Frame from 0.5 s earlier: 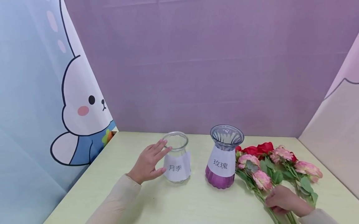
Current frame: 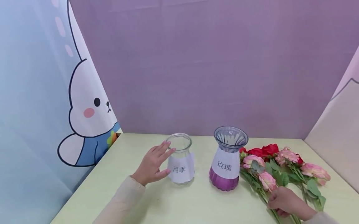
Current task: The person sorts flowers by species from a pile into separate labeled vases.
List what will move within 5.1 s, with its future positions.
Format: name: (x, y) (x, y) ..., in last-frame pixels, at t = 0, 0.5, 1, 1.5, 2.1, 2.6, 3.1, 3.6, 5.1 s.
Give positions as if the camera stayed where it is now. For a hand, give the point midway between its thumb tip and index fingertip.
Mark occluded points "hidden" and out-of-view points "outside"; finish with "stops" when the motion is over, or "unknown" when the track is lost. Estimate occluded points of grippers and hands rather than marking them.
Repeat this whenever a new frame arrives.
pink rose stem with bud: (263, 179) (263, 174) (271, 162) (285, 155) (286, 160) (297, 169) (284, 173) (269, 172) (256, 130)
right hand: (271, 206) (270, 196) (266, 183) (265, 172) (260, 178) (261, 174) (241, 171) (229, 166) (216, 134)

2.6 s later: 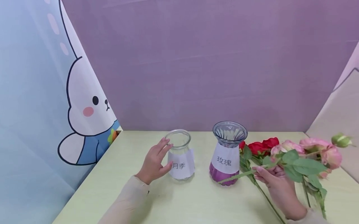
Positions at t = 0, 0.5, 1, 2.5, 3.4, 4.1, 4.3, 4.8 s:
pink rose stem with bud: (297, 163) (284, 168) (268, 167) (255, 125) (218, 108) (198, 112) (196, 114) (190, 118)
right hand: (261, 169) (240, 167) (228, 162) (215, 130) (198, 128) (188, 128) (186, 130) (184, 137)

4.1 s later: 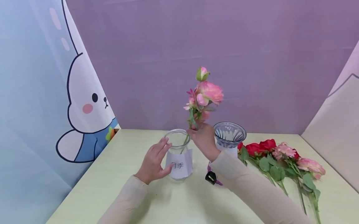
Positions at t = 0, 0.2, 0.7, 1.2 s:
pink rose stem with bud: (198, 112) (196, 114) (190, 117) (186, 124)
right hand: (187, 127) (186, 129) (183, 136) (182, 139)

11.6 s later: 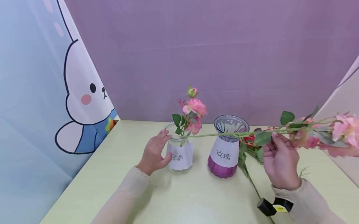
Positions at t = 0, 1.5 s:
pink rose stem with bud: (292, 133) (216, 106)
right hand: (273, 134) (212, 108)

